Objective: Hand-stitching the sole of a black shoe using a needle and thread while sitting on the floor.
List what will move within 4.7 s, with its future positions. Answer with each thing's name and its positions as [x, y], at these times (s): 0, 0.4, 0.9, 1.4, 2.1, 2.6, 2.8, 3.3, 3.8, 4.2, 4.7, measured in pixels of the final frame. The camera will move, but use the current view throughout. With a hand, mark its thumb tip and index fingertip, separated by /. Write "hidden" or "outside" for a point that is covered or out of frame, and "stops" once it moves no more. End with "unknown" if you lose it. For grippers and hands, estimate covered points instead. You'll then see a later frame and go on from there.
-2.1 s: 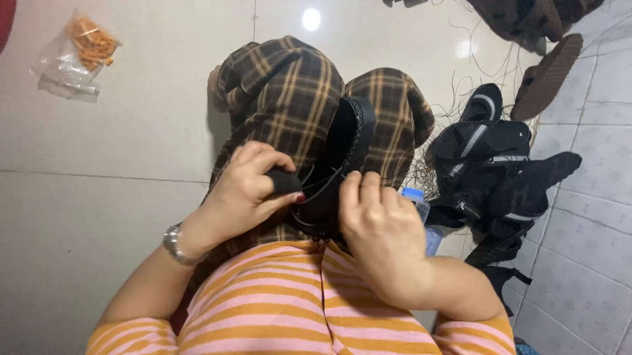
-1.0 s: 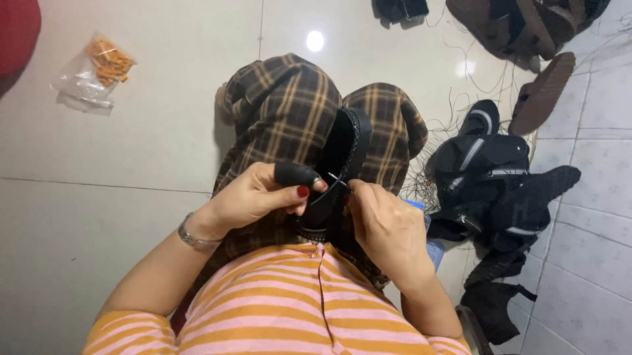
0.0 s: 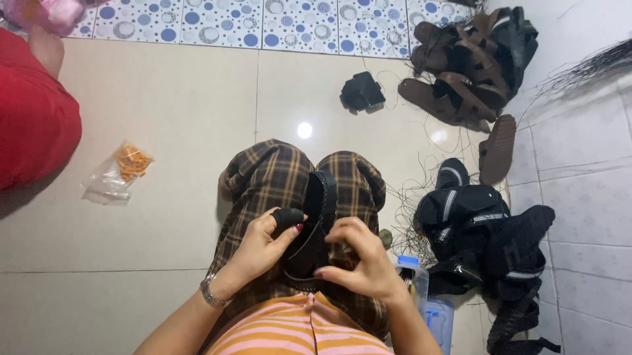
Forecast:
stitching awl with wooden handle: [343, 252] [329, 251] [332, 251] [346, 246] [335, 243] [370, 239] [561, 264] [370, 253] [381, 236] [376, 235] [358, 246]
black sewing thread: [312, 228] [315, 232] [315, 235] [322, 236] [320, 227] [328, 220] [273, 215] [325, 241] [326, 242] [319, 248] [318, 243]
left hand: [297, 229]/[305, 221] [302, 230]/[308, 221] [305, 230]/[310, 221] [305, 228]/[310, 217] [302, 225]/[305, 214] [288, 223]/[292, 211] [205, 204]/[200, 194] [300, 249]/[281, 259] [301, 246]/[277, 252] [267, 264]/[247, 283] [322, 260]/[306, 248]
right hand: [318, 276]/[329, 243] [318, 254]/[327, 239] [323, 247]/[321, 238] [354, 252]/[354, 243] [343, 236]/[341, 229] [371, 214]/[371, 208] [560, 247]/[561, 233] [357, 252]/[355, 229] [367, 228]/[358, 233] [354, 226]/[349, 230] [364, 257]/[336, 232]

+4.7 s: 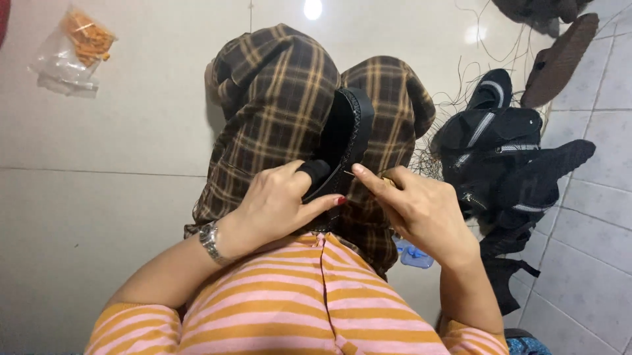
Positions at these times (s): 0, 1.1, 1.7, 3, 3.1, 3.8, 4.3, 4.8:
black shoe with stitched sole: [341, 153] [342, 149] [328, 149] [343, 144] [344, 144] [351, 144] [341, 157] [340, 154]
stitching awl with wooden handle: [383, 181] [376, 181] [356, 170] [385, 178] [385, 176] [371, 177] [359, 175] [393, 191]
left hand: [337, 197]/[317, 178] [340, 188]/[316, 192] [306, 191]/[316, 182] [342, 191]/[318, 176] [342, 186]/[313, 183] [348, 191]/[324, 195] [306, 194]/[318, 179] [319, 181]/[326, 171]
right hand: [386, 194]/[357, 163] [372, 187]/[352, 170] [361, 178]/[362, 170] [388, 191]/[362, 161] [386, 190]/[359, 162] [372, 191]/[353, 168] [363, 184]/[369, 173] [418, 224]/[383, 179]

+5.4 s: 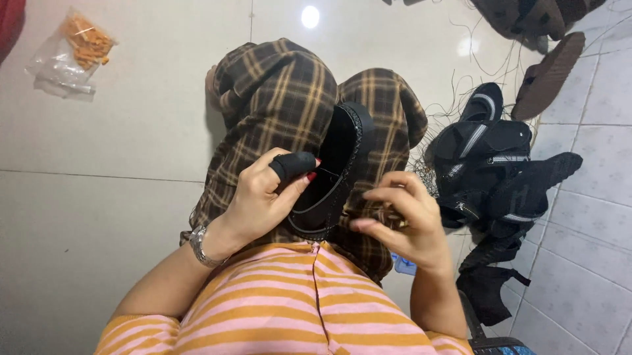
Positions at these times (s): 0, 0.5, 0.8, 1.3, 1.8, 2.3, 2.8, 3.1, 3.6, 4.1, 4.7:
black shoe with stitched sole: [334, 172] [334, 172] [334, 172] [334, 172] [334, 172] [334, 172] [341, 167] [347, 166] [342, 156] stops
stitching awl with wooden handle: [386, 205] [399, 223] [390, 205] [395, 201] [400, 197] [392, 179] [362, 162] [370, 171] [389, 234] [386, 183] [386, 186]
black sewing thread: [330, 173] [337, 178] [332, 176] [324, 161] [327, 178] [349, 187] [323, 183] [327, 181] [246, 169] [294, 158] [294, 158]
left hand: [309, 173]/[315, 160] [314, 178]/[316, 164] [296, 172]/[296, 167] [281, 167]/[283, 156] [302, 188]/[267, 198] [329, 128]/[346, 134] [322, 211]/[306, 210] [324, 205]/[302, 213] [177, 165]/[192, 121] [209, 79]/[186, 77] [371, 158]/[350, 109]
right hand: [359, 220]/[368, 206] [407, 229]/[400, 220] [408, 193]/[402, 177] [444, 199]/[455, 170] [367, 188]/[366, 191] [370, 161]/[366, 169] [355, 148]/[391, 96] [354, 163]/[397, 111] [373, 242]/[375, 216] [383, 191]/[364, 164] [380, 207]/[368, 171]

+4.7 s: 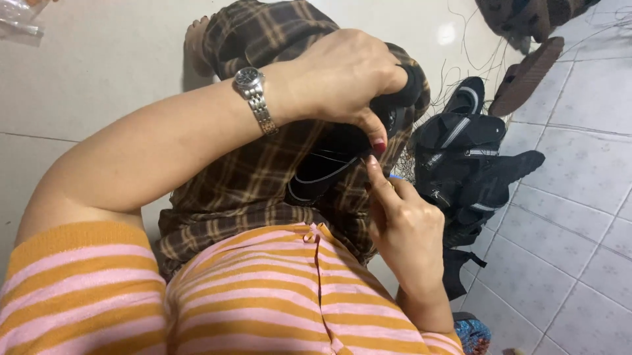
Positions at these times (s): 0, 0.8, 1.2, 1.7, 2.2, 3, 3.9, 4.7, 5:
black shoe with stitched sole: [346, 148] [360, 137] [356, 139] [352, 148] [349, 146] [342, 141] [344, 150] stops
stitching awl with wooden handle: [387, 180] [368, 167] [364, 164] [359, 167] [349, 161] [376, 197] [396, 174] [382, 175] [377, 175]
black sewing thread: [328, 156] [333, 155] [335, 154] [327, 165] [333, 156] [342, 172] [336, 146] [273, 102] [327, 138]
left hand: [374, 149]/[360, 94] [342, 160]/[329, 143] [319, 169]/[310, 164] [307, 172]/[299, 168] [321, 175]/[325, 171] [312, 165]/[333, 129] [318, 154]/[329, 133] [185, 20]/outside [296, 144]/[272, 141]
right hand: [378, 201]/[371, 162] [368, 190]/[374, 167] [371, 187]/[373, 166] [361, 187]/[369, 169] [363, 185]/[362, 158] [383, 223]/[385, 173] [373, 175]/[369, 171] [561, 219]/[579, 213] [352, 168]/[368, 142]

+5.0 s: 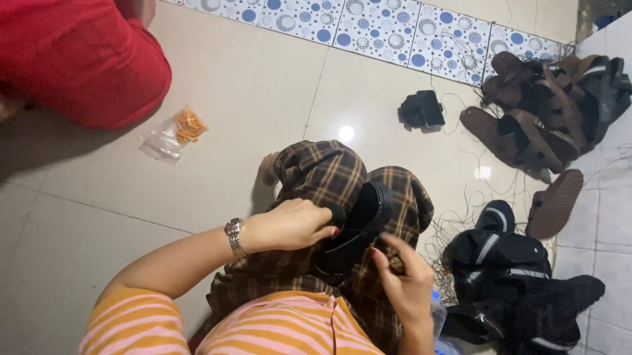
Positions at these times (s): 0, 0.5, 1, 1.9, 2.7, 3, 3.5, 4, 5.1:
black shoe with stitched sole: [355, 232] [355, 232] [355, 232] [355, 232] [367, 229] [366, 230] [373, 225] [367, 234] [362, 239]
stitching awl with wooden handle: [394, 262] [387, 259] [382, 294] [405, 268] [393, 260] [386, 253] [381, 246] [375, 250] [409, 277]
black sewing thread: [355, 232] [356, 237] [353, 261] [356, 242] [356, 242] [356, 242] [361, 242] [360, 243] [371, 252]
left hand: [332, 231]/[316, 229] [362, 204]/[366, 222] [351, 230]/[354, 250] [337, 207]/[339, 176] [387, 236]/[368, 200] [387, 234]/[368, 199] [351, 239]/[335, 238] [350, 238]/[353, 231] [354, 239]/[368, 209]
right hand: [375, 255]/[386, 236] [367, 244]/[368, 250] [358, 288]/[354, 281] [400, 275]/[386, 247] [396, 286]/[389, 252] [390, 279]/[384, 251] [380, 260]/[385, 248] [381, 263]/[381, 255] [386, 272]/[384, 271]

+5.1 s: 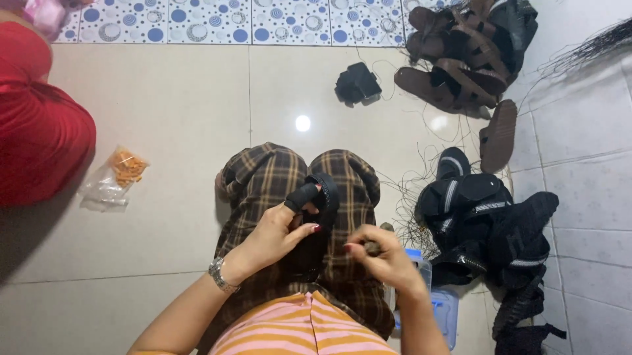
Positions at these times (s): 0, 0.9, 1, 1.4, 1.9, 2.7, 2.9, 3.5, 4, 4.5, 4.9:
stitching awl with wooden handle: [371, 248] [354, 247] [353, 246] [348, 252] [316, 253] [447, 250] [612, 305] [356, 242] [364, 257] [362, 232] [370, 238]
black sewing thread: [333, 236] [317, 229] [316, 228] [319, 237] [309, 228] [327, 216] [195, 180] [324, 235] [331, 237] [226, 218] [316, 227]
left hand: [312, 228]/[316, 196] [303, 228]/[301, 228] [302, 227]/[302, 225] [300, 227]/[306, 220] [302, 241]/[309, 217] [262, 196]/[243, 175] [140, 172]/[131, 163] [310, 232]/[282, 244] [318, 203]/[318, 223] [141, 182]/[118, 184] [334, 212]/[330, 187]
right hand: [348, 250]/[349, 250] [339, 253]/[329, 249] [338, 251]/[328, 248] [328, 262]/[321, 252] [315, 231]/[308, 227] [462, 271]/[431, 226] outside [333, 235]/[337, 240] [334, 253]/[333, 252] [364, 245]/[344, 219] [370, 250]/[347, 225]

